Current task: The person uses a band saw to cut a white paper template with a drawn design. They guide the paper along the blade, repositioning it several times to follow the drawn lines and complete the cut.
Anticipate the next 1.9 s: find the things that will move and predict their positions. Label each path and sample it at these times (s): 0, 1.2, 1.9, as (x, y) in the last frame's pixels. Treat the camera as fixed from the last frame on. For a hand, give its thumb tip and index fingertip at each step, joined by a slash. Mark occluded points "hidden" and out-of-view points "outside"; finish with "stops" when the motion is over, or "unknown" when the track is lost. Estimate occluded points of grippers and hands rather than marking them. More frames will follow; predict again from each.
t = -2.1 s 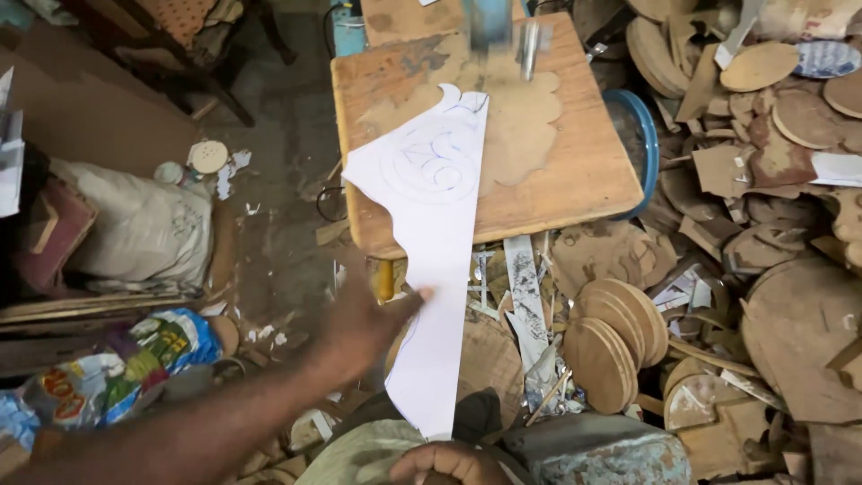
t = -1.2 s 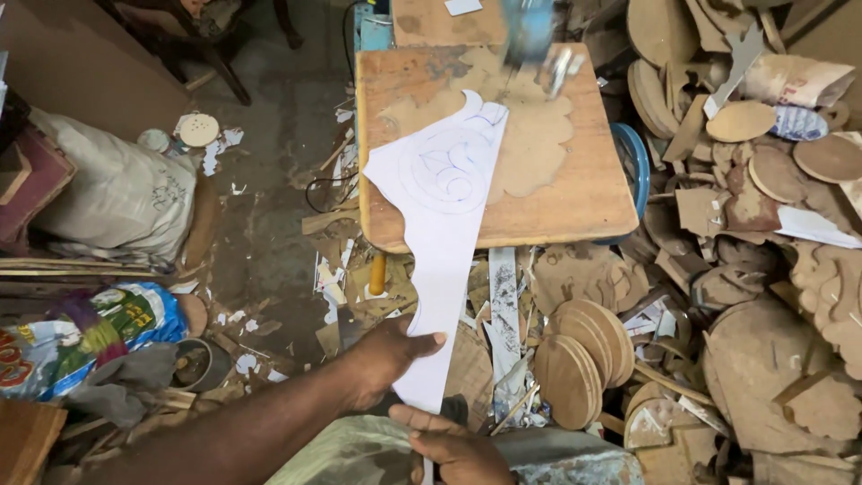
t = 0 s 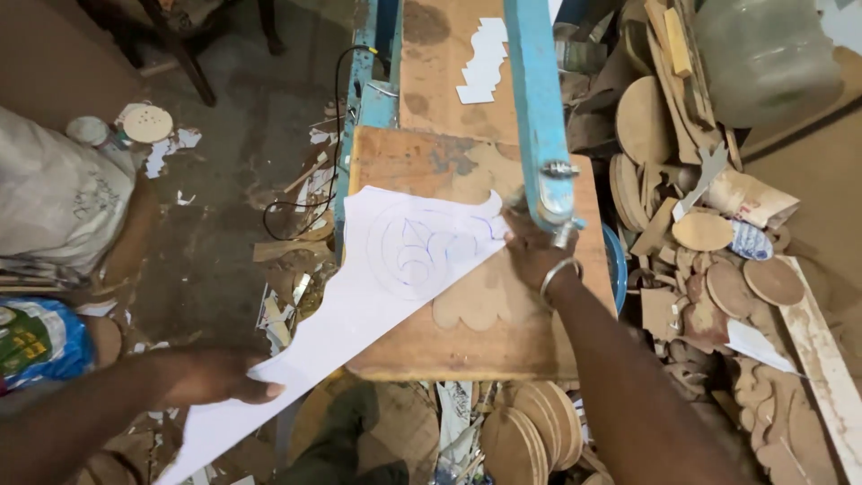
left hand: (279, 391)/(277, 375) (232, 338)/(268, 269) (249, 392)/(257, 322)
right hand: (508, 238)/(505, 211) (513, 294)/(527, 282) (516, 280)/(520, 259)

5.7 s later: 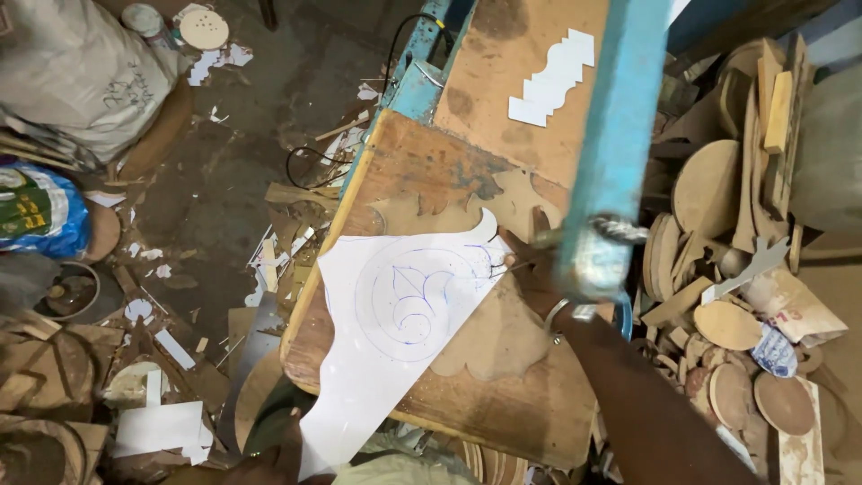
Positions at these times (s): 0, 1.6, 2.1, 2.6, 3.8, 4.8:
white template with blue drawn design: (397, 307) (404, 304) (403, 307) (410, 302) (415, 226) (429, 208)
right hand: (534, 253)/(529, 231) (552, 256)/(561, 214) (547, 243)/(538, 223) (529, 266)/(516, 247) (524, 271)/(551, 267) (516, 295)/(519, 272)

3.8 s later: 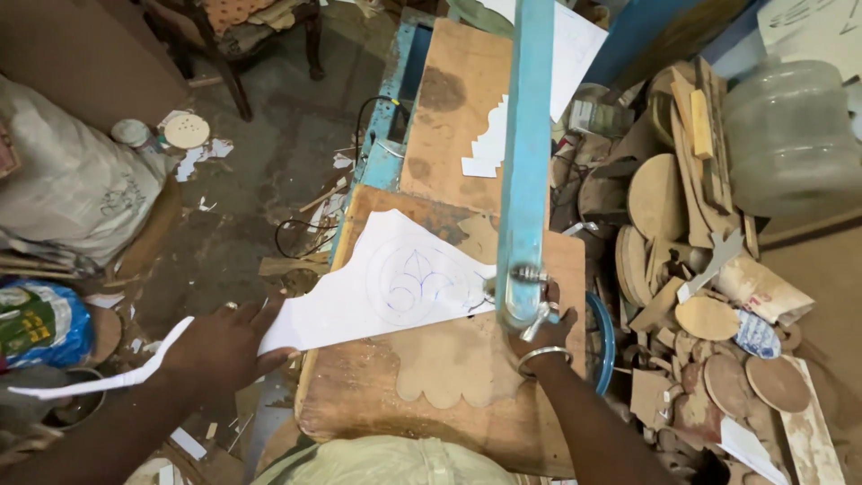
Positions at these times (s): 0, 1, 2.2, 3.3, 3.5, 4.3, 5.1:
white template with blue drawn design: (393, 283) (401, 266) (514, 400) (523, 356) (515, 355) (488, 346) (476, 350)
left hand: (289, 354)/(276, 294) (306, 321)/(296, 268) (360, 399)/(396, 334) (421, 370)/(425, 320) (402, 371)/(407, 322) (419, 387)/(425, 315) (416, 378)/(426, 313)
right hand: (503, 306)/(528, 298) (495, 331)/(495, 309) (674, 430)/(696, 419) (490, 387)/(522, 332) (499, 391)/(534, 334) (459, 397)/(505, 332) (454, 394)/(504, 327)

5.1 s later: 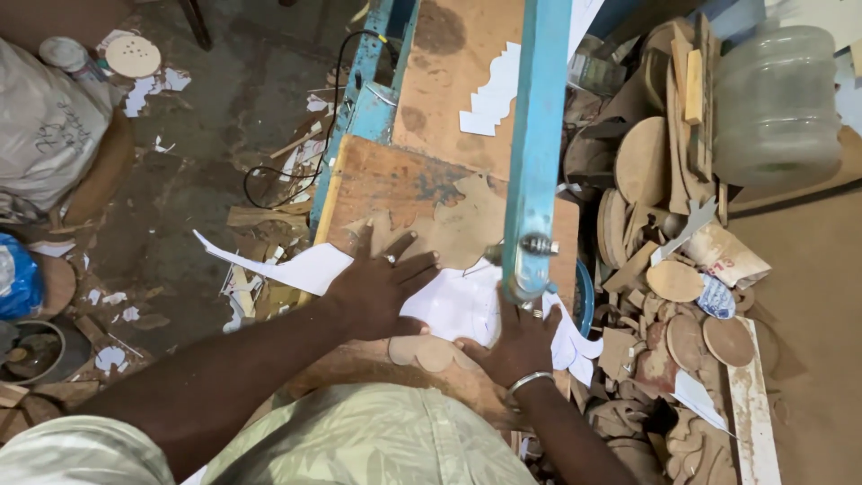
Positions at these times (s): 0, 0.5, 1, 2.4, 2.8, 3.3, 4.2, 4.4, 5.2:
white template with blue drawn design: (482, 304) (483, 297) (489, 287) (490, 278) (489, 272) (494, 265) (500, 257) (503, 257) (553, 303)
left hand: (425, 333)/(433, 268) (425, 327)/(436, 261) (428, 314)/(444, 251) (433, 300)/(452, 236) (436, 291)/(455, 232) (440, 285)/(461, 224) (449, 276)/(469, 216) (451, 278)/(468, 216) (415, 292)/(416, 229)
right hand: (457, 346)/(507, 281) (460, 340)/(508, 278) (464, 329)/(513, 269) (467, 313)/(518, 259) (470, 307)/(519, 257) (475, 302)/(523, 254) (479, 297)/(504, 262) (480, 294)/(516, 253) (479, 322)/(530, 284)

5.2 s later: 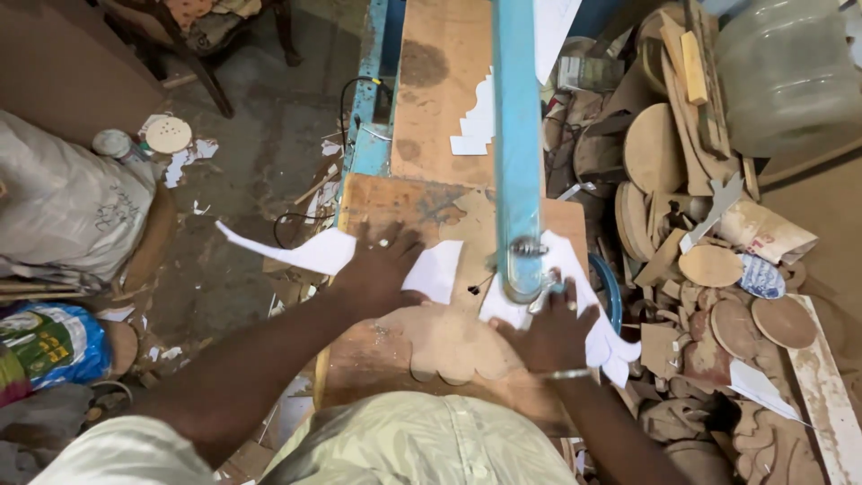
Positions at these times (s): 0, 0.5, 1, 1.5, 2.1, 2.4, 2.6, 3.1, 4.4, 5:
white template with blue drawn design: (559, 296) (542, 336) (540, 333) (540, 333) (571, 372) (694, 374) (674, 367) (724, 414) outside (455, 396)
long tapered white offcut strip: (347, 256) (318, 312) (536, 357) (727, 369) stops
left hand: (425, 302)/(419, 242) (407, 349)/(402, 306) (449, 409)/(476, 372) (411, 379)/(416, 330) (373, 412)/(374, 367) (408, 415)/(413, 370) (432, 421)/(443, 379) (453, 421)/(464, 375) (468, 400)/(461, 390) (449, 262)/(435, 268)
right hand: (493, 325)/(540, 283) (494, 370)/(510, 328) (645, 403)/(635, 390) (694, 400)/(700, 383) (643, 398)/(631, 421) (662, 436)/(652, 434) (652, 421)/(658, 422) (635, 437)/(628, 427) (724, 377)/(654, 348) (538, 400)/(524, 409)

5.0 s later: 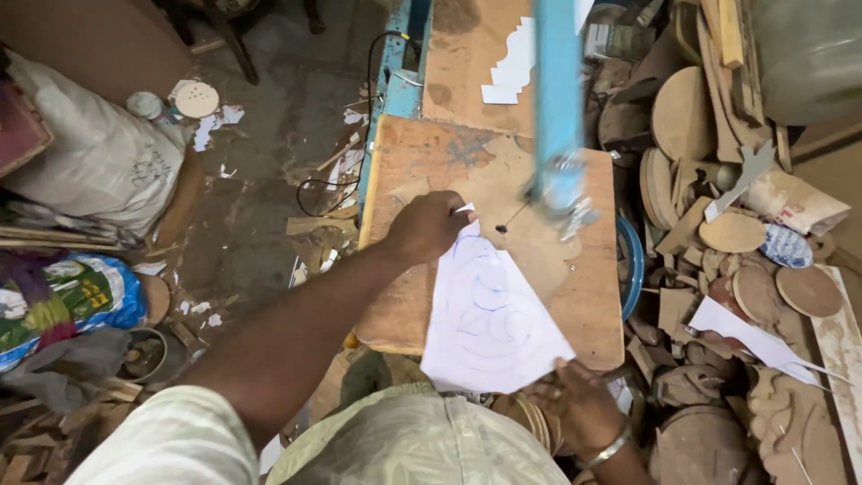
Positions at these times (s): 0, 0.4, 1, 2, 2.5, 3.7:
white template with blue drawn design: (488, 313) (451, 298) (424, 264) (412, 233) (411, 226) (442, 222)
left hand: (476, 216)/(461, 223) (482, 217)/(482, 206) (481, 216)/(497, 196) (486, 213)/(506, 199) (487, 211)/(507, 197) (490, 207)/(510, 191)
right hand: (556, 358)/(542, 367) (501, 370)/(479, 380) (451, 383)/(485, 332) (436, 366)/(476, 323) (439, 362)/(477, 320) (469, 361)/(494, 316)

